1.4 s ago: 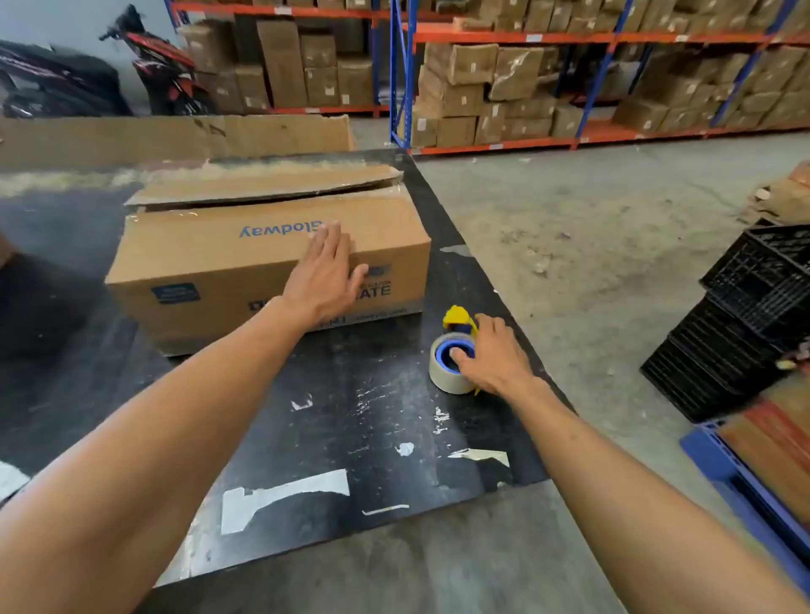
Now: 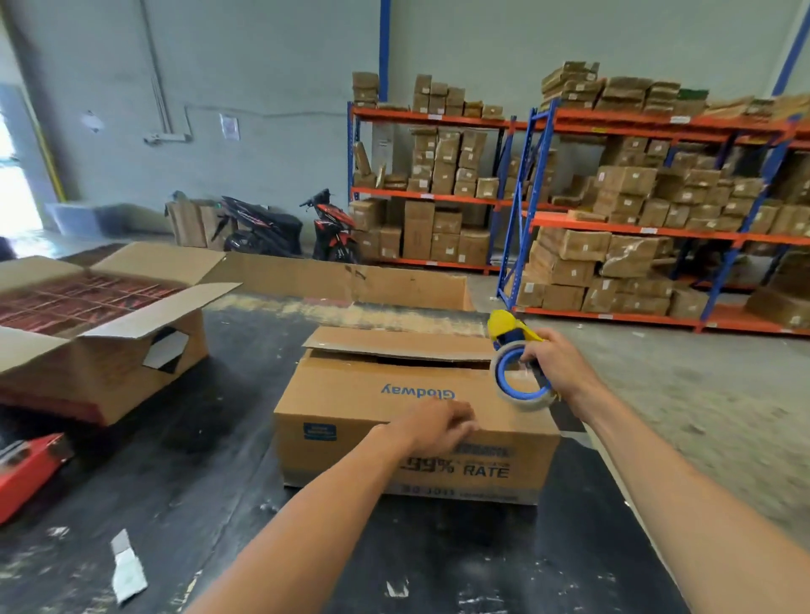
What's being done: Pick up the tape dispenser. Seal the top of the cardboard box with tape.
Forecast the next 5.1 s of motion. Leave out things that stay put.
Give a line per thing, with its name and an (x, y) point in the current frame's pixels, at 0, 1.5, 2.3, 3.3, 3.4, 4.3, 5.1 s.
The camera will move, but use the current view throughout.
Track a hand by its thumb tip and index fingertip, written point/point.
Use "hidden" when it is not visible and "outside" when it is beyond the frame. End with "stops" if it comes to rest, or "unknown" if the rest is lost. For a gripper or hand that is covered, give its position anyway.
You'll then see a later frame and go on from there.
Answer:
yellow and blue tape dispenser: (518, 358) (393, 315) (367, 341) (365, 344) (367, 345) (439, 354) (440, 356)
left hand: (476, 425)/(471, 427) (316, 319)/(319, 318) (304, 351)/(301, 356) (338, 370)/(321, 347) (338, 371)/(319, 349) (379, 383)/(374, 358) (408, 386)/(394, 359)
right hand: (524, 360)/(519, 351) (385, 321)/(379, 291) (357, 337)/(349, 320) (355, 339)/(349, 322) (356, 336)/(349, 323) (430, 346)/(421, 334) (426, 346)/(417, 334)

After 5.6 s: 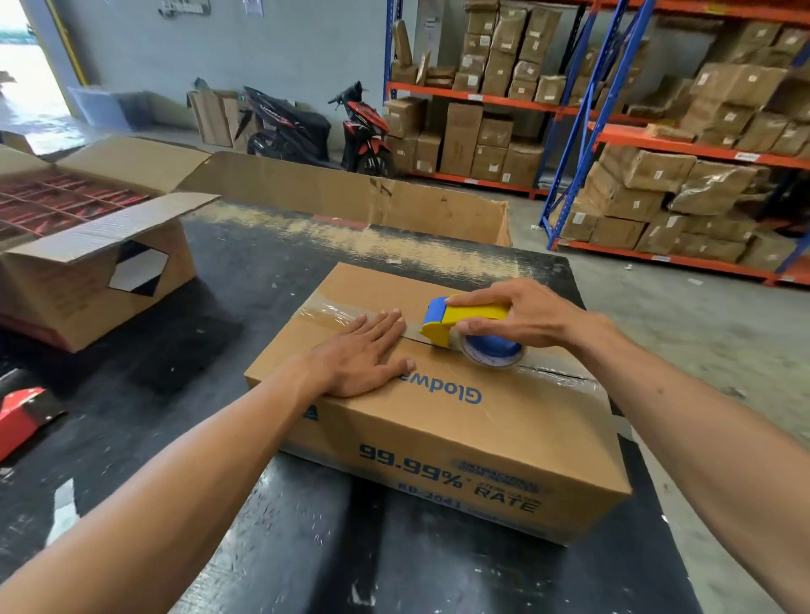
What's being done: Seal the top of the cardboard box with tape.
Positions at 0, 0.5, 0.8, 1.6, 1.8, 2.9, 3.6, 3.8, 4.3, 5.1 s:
yellow and blue tape dispenser: (475, 330) (543, 343) (538, 341) (576, 355) (604, 361) (683, 395) (655, 397) (620, 382) (623, 391) (671, 406)
left hand: (411, 360)/(404, 315) (407, 364)/(400, 318) (420, 358)/(405, 314) (472, 366)/(464, 329) (470, 368)/(464, 330) (567, 398)/(541, 344) (595, 419)/(569, 351) (570, 414)/(552, 346) (567, 410)/(549, 347) (564, 390)/(554, 341)
right hand: (459, 323)/(445, 298) (537, 337)/(515, 308) (532, 349)/(512, 312) (555, 349)/(543, 324) (584, 357)/(571, 331) (662, 390)/(646, 356) (639, 397)/(617, 363) (602, 390)/(583, 354) (602, 412)/(585, 378) (646, 379)/(647, 355)

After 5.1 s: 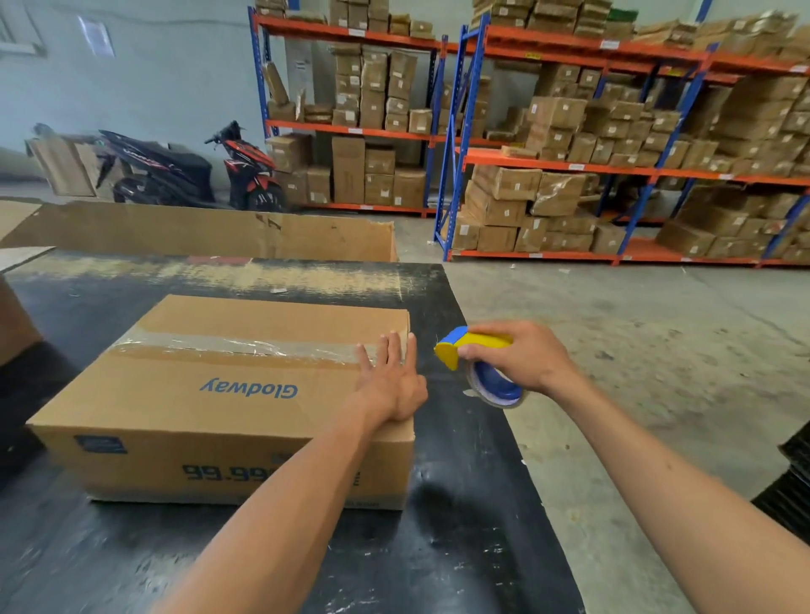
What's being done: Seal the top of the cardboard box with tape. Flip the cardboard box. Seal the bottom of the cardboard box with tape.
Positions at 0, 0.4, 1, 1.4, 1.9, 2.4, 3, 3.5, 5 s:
yellow and blue tape dispenser: (485, 363) (474, 367) (406, 379) (379, 397) (369, 402) (347, 397) (350, 389) (308, 372) (309, 426)
Glodway cardboard box: (247, 396) (215, 403) (177, 408) (215, 407) (242, 387) (256, 390) (272, 391) stops
left hand: (418, 372)/(408, 333) (400, 393)/(396, 348) (342, 422)/(337, 364) (301, 432)/(330, 380) (316, 432)/(339, 378) (304, 446)/(334, 392) (263, 342)/(295, 347) (236, 333)/(256, 339) (130, 434)/(109, 403)
right hand: (460, 346)/(466, 328) (456, 345)/(463, 328) (383, 353)/(396, 334) (356, 373)/(369, 349) (350, 375)/(364, 353) (325, 369)/(343, 348) (335, 389)/(349, 341) (299, 400)/(302, 335) (312, 462)/(288, 401)

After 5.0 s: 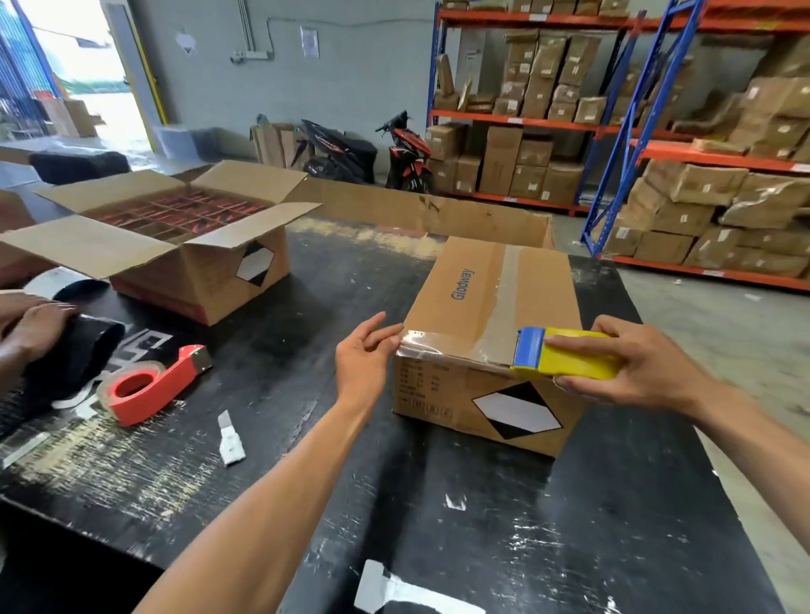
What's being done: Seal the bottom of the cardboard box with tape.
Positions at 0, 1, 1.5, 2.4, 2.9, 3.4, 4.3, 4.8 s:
yellow and blue tape dispenser: (567, 356) (551, 352) (546, 346) (544, 349) (548, 353) (597, 366) (601, 370) (644, 388)
left hand: (397, 339)/(381, 315) (420, 361)/(413, 337) (422, 349)/(409, 329) (478, 350)/(486, 315) (483, 358)/(495, 321) (483, 357)/(495, 320) (525, 371)/(533, 332) (532, 378)/(533, 335)
right hand: (570, 383)/(545, 334) (550, 370)/(530, 331) (542, 368)/(522, 329) (538, 369)/(522, 331) (537, 373)/(525, 337) (592, 391)/(575, 352) (597, 392)/(577, 355) (644, 413)/(621, 376)

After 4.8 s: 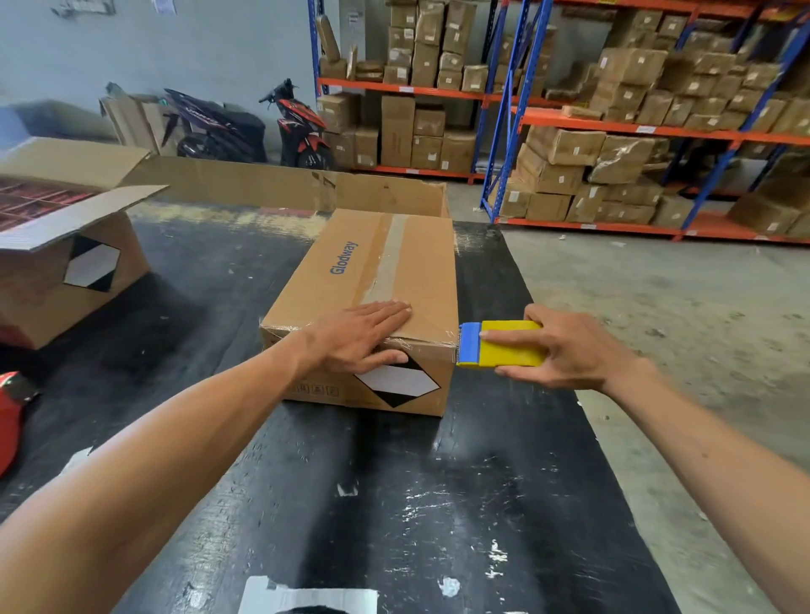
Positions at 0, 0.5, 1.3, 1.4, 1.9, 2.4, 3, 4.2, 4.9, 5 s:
yellow and blue tape dispenser: (502, 344) (511, 347) (524, 371) (527, 354) (519, 339) (494, 308) (480, 301) (506, 299) (510, 297) (511, 294)
Glodway cardboard box: (370, 309) (370, 309) (370, 309) (370, 309) (370, 309) (370, 312) (366, 313) (348, 322) stops
left hand: (406, 351)/(408, 307) (448, 352)/(456, 310) (451, 349)/(453, 309) (465, 350)/(456, 314) (460, 340)/(445, 310) (407, 361)/(413, 303) (394, 339)/(381, 300) (345, 329)/(351, 299) (442, 330)/(396, 301) (429, 336)/(395, 306)
right hand: (502, 368)/(484, 335) (513, 371)/(493, 331) (530, 401)/(515, 375) (531, 387)/(517, 363) (515, 364)/(506, 344) (488, 342)/(483, 310) (464, 321)/(465, 286) (489, 298)/(498, 265) (494, 291)/(505, 262) (496, 289)/(506, 259)

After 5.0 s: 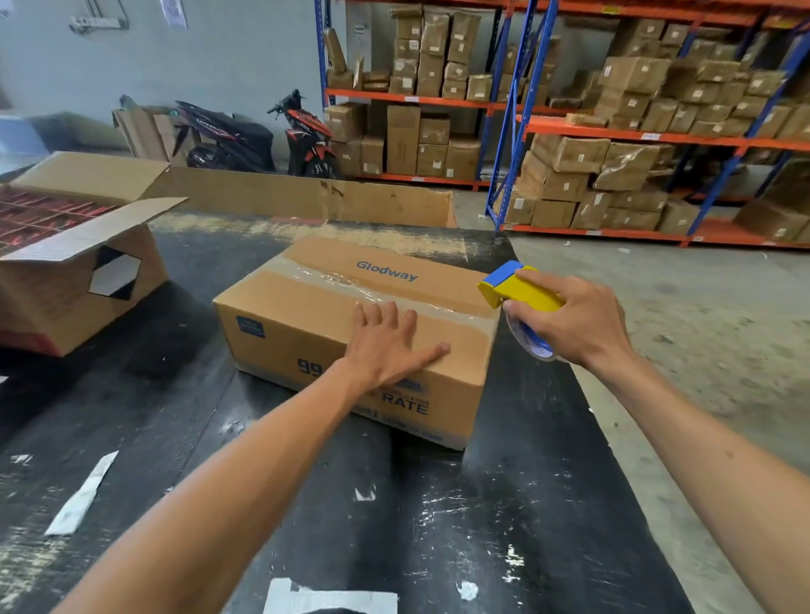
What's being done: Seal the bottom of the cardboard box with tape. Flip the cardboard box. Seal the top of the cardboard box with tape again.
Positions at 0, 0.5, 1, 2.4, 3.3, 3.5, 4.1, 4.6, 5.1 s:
yellow and blue tape dispenser: (525, 304) (530, 297) (515, 305) (464, 334) (430, 343) (426, 347) (459, 369) (436, 384) (435, 386)
Glodway cardboard box: (363, 334) (375, 331) (437, 334) (403, 363) stops
left hand: (444, 344)/(410, 315) (491, 361)/(460, 309) (443, 384)/(460, 318) (343, 270)/(391, 312) (366, 331)/(376, 310) (358, 340)/(366, 315) (327, 354)/(323, 332) (313, 366)/(305, 352) (320, 377)/(311, 363)
right hand: (510, 298)/(520, 270) (516, 294)/(525, 263) (501, 303)/(507, 274) (450, 351)/(459, 296) (422, 371)/(416, 312) (416, 372)/(410, 315) (457, 397)/(440, 344) (440, 416)/(413, 362) (438, 418)/(411, 368)

